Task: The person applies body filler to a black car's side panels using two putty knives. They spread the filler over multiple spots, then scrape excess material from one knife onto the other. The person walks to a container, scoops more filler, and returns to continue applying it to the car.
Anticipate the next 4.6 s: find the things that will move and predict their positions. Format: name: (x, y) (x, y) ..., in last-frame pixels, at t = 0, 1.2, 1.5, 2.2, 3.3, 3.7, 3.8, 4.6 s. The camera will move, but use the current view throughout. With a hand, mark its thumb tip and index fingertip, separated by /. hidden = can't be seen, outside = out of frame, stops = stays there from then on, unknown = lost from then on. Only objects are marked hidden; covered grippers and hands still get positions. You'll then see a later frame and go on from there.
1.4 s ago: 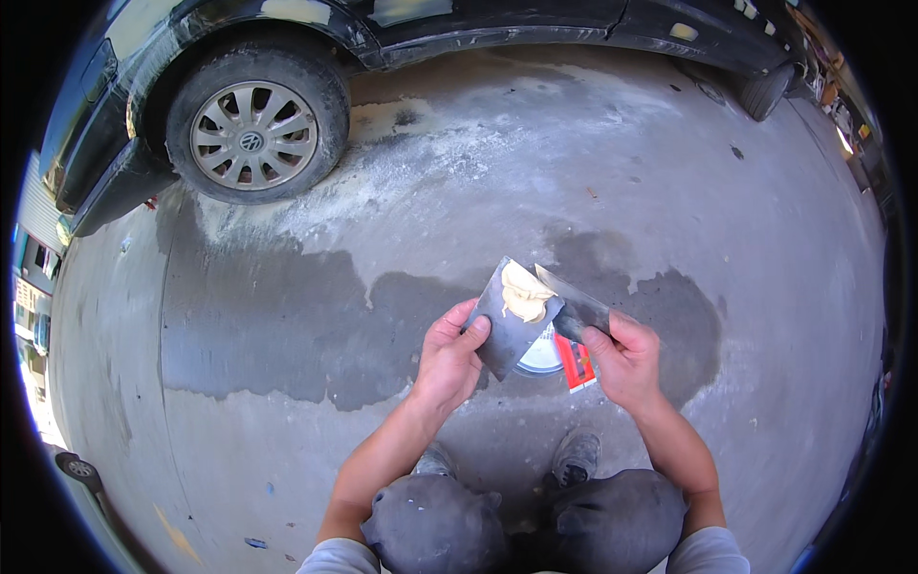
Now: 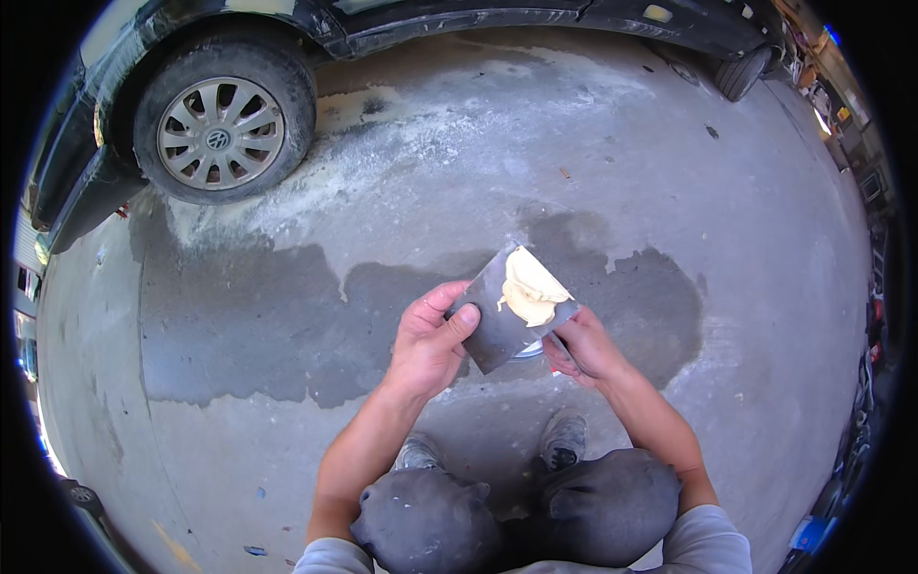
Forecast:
metal putty knife: (512, 309) (462, 325) (466, 320) (491, 322) (496, 327) (487, 321) (481, 319) (580, 466)
metal putty knife: (556, 342) (451, 276) (446, 280) (461, 292) (465, 293) (447, 284) (445, 282) (386, 207)
red hardener tube: hidden (553, 337) (549, 340) (544, 370) (546, 366) (534, 361) (529, 353) (543, 306)
left hand: (471, 312)/(481, 286) (437, 329)/(450, 333) (436, 324)/(452, 324) (461, 319)/(481, 328) (472, 324)/(489, 336) (460, 325)/(466, 346) (452, 321)/(462, 339) (323, 509)/(447, 512)
right hand: (548, 308)/(523, 308) (549, 312)/(562, 289) (539, 317)/(544, 299) (542, 316)/(520, 343) (549, 310)/(537, 344) (539, 312)/(526, 341) (536, 309)/(525, 332) (681, 427)/(647, 428)

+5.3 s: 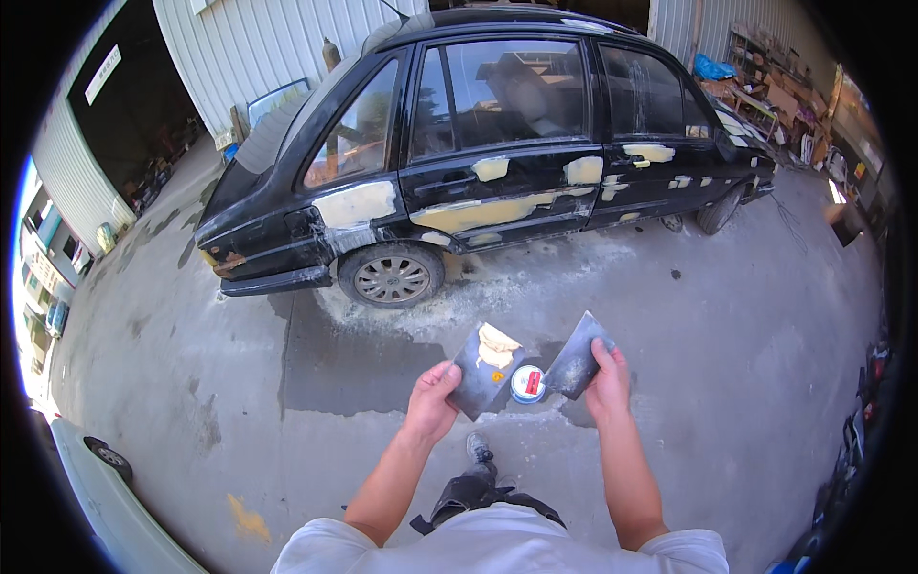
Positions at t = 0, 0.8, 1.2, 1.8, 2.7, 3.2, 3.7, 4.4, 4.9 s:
metal putty knife: (483, 369) (389, 410) (315, 385) (313, 389) (309, 397) (304, 410) (322, 413) (314, 415) (296, 403)
metal putty knife: (579, 356) (400, 412) (342, 417) (375, 395) (372, 397) (378, 392) (364, 398) (363, 413) (326, 441)
left hand: (456, 367)/(471, 361) (359, 398)/(389, 405) (287, 394)/(309, 378) (282, 399)/(309, 382) (282, 404)/(309, 395) (278, 420)/(302, 406) (298, 423)/(315, 404) (277, 414)/(309, 412) (270, 420)/(291, 395)
right hand: (599, 339)/(592, 336) (428, 433)/(387, 417) (366, 425)/(336, 407) (375, 401)/(361, 381) (377, 407)/(362, 384) (392, 393)/(378, 369) (371, 419)/(356, 399) (369, 412)/(357, 386) (351, 444)/(333, 426)

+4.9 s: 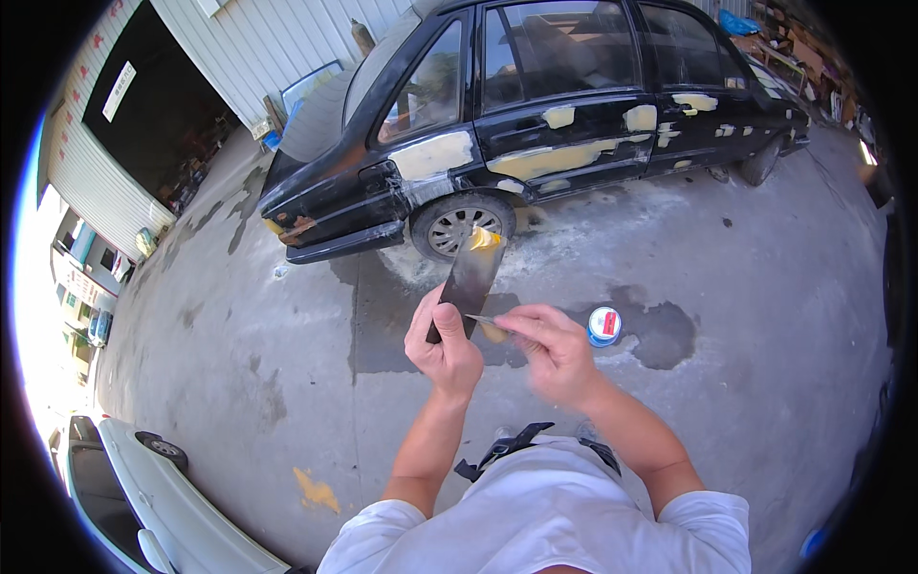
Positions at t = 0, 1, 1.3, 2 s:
metal putty knife: (466, 287) (458, 297) (486, 308) (474, 313)
metal putty knife: (499, 324) (525, 306) (551, 285) (575, 252)
left hand: (441, 306)/(454, 285) (431, 319)/(443, 292) (441, 311)/(470, 320) (441, 320)/(463, 309)
right hand: (523, 324)/(511, 302) (537, 301)/(525, 278) (563, 271)/(549, 249) (593, 251)/(574, 229)

